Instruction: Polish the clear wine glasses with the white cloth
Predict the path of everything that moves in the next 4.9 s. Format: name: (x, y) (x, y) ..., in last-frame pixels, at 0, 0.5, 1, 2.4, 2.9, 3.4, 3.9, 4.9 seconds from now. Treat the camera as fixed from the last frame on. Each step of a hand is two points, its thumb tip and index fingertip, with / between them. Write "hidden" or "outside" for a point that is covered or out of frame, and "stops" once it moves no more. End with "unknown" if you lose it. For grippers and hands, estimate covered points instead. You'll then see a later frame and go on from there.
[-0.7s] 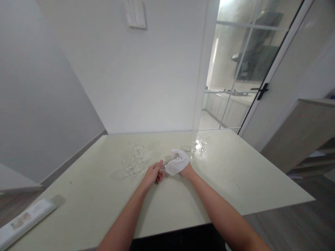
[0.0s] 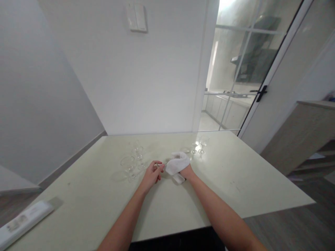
left hand: (164, 165)/(162, 165) (166, 167)/(163, 169) (165, 166)/(163, 168) (156, 160)/(158, 169) (164, 166)/(162, 166) stops
right hand: (172, 162)/(173, 155) (172, 163)/(173, 157) (172, 162)/(172, 159) (170, 168)/(168, 166) (173, 163)/(172, 163) (173, 163)/(171, 163) (172, 163)/(170, 165) (172, 164)/(170, 166)

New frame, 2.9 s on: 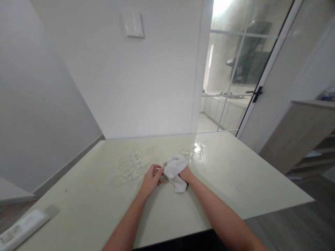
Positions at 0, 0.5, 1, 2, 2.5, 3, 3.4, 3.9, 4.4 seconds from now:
white cloth: (176, 169) (176, 170) (176, 170) (176, 170) (177, 169) (177, 168) (181, 162) (178, 167) (176, 171)
clear wine glass: (167, 169) (168, 169) (167, 169) (168, 169) (168, 169) (168, 168) (174, 169) (170, 166) (166, 169)
left hand: (164, 168)/(162, 169) (164, 168)/(162, 172) (164, 169)/(162, 172) (164, 169)/(162, 173) (165, 170)/(162, 165) (156, 163)/(158, 171) (167, 171)/(164, 172) (165, 169)/(159, 169) (162, 168)/(159, 167)
right hand: (172, 165)/(171, 166) (172, 165)/(170, 165) (172, 166)/(169, 167) (172, 166)/(170, 169) (175, 162)/(173, 162) (178, 160)/(174, 162) (185, 156)/(176, 160) unknown

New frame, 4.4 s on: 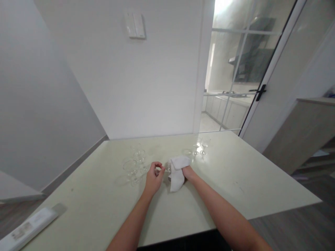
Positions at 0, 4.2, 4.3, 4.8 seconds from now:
white cloth: (178, 171) hidden (177, 178) (181, 174)

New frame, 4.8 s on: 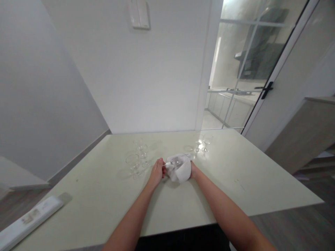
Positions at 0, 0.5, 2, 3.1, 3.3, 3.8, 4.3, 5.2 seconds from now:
left hand: (162, 158)/(165, 166) (163, 159)/(165, 166) (158, 159)/(161, 160) (159, 163)/(157, 164) (159, 163)/(157, 164) (159, 161)/(157, 163) (168, 165)/(162, 154) (170, 167)/(165, 158)

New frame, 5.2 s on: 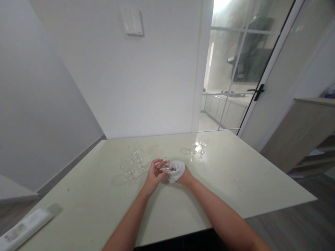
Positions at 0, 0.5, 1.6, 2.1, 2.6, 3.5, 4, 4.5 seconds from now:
left hand: (167, 171)/(162, 162) (155, 166)/(152, 169) (156, 168)/(153, 170) (156, 167)/(154, 169) (157, 168)/(155, 169) (166, 170)/(161, 163) (167, 170)/(160, 162) (169, 172)/(163, 164)

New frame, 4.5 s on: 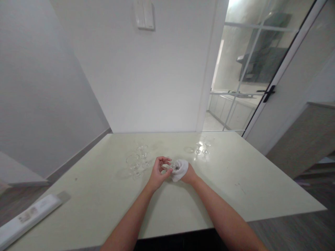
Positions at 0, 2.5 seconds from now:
left hand: (172, 169)/(166, 161) (180, 179)/(173, 159)

